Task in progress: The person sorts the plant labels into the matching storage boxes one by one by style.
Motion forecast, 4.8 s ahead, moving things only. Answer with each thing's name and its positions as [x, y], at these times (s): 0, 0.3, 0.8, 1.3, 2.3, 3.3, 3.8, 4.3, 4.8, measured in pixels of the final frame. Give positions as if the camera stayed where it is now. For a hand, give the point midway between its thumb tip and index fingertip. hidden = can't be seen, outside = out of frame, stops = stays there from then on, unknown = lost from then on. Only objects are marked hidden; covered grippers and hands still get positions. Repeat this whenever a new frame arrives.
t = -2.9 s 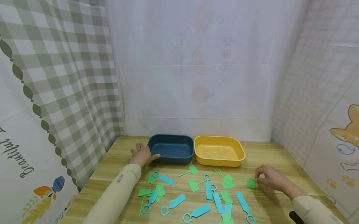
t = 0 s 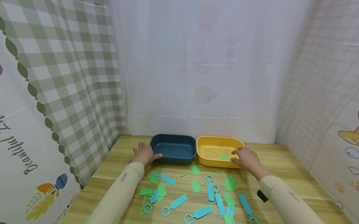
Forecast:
green T-shaped plant label: [231, 180] [231, 180] [231, 180] [231, 180] [230, 181] [230, 181] [228, 178] [225, 175] [224, 163]
right hand: [236, 158] [236, 162] [239, 174] [238, 183] [236, 186] [236, 187] [233, 184] [230, 179] [229, 169]

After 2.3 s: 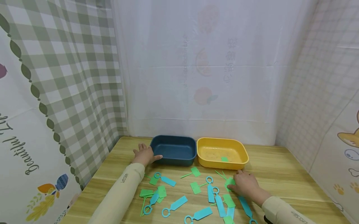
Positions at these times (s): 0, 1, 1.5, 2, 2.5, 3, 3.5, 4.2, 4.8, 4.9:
green T-shaped plant label: [230, 182] [230, 182] [228, 179] [225, 176] [224, 165] [226, 158] [235, 152] [232, 161] stops
right hand: [236, 187] [236, 188] [233, 185] [230, 181] [229, 170] [232, 162] [242, 157] stops

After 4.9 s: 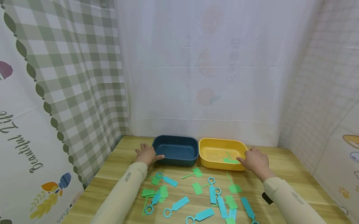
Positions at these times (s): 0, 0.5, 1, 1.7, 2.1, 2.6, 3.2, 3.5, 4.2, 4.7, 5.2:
right hand: [247, 160] [248, 163] [252, 172] [240, 190] [239, 192] [237, 190] [238, 190] [237, 188] stops

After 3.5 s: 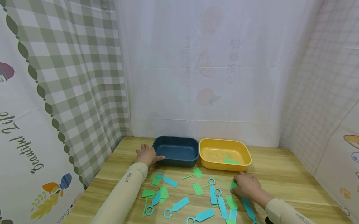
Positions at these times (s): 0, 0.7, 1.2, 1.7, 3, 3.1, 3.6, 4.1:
green T-shaped plant label: [233, 185] [232, 185] [233, 184] [232, 183] [227, 176] [227, 174] [223, 163] [227, 156]
right hand: [237, 189] [236, 189] [236, 188] [236, 187] [232, 173] [231, 172] [229, 161] [234, 155]

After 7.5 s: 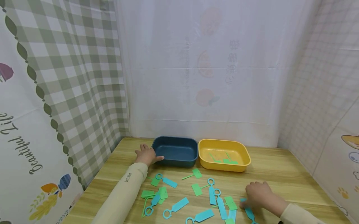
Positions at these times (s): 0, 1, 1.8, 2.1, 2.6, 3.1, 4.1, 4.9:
blue ring-top plant label: [248, 211] [250, 200] [242, 192] [233, 185] [217, 175] [203, 159] [190, 144] hidden
right hand: [249, 203] [255, 204] [252, 195] [244, 190] [225, 180] [209, 164] [195, 148] [194, 153]

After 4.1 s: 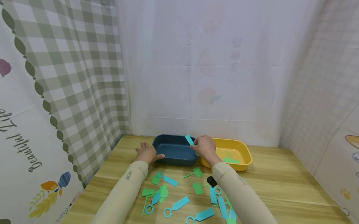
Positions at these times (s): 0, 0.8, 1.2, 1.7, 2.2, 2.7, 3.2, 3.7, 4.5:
right hand: [196, 147] [195, 152] [201, 153] [205, 159] [211, 170] [220, 191] [224, 197] stops

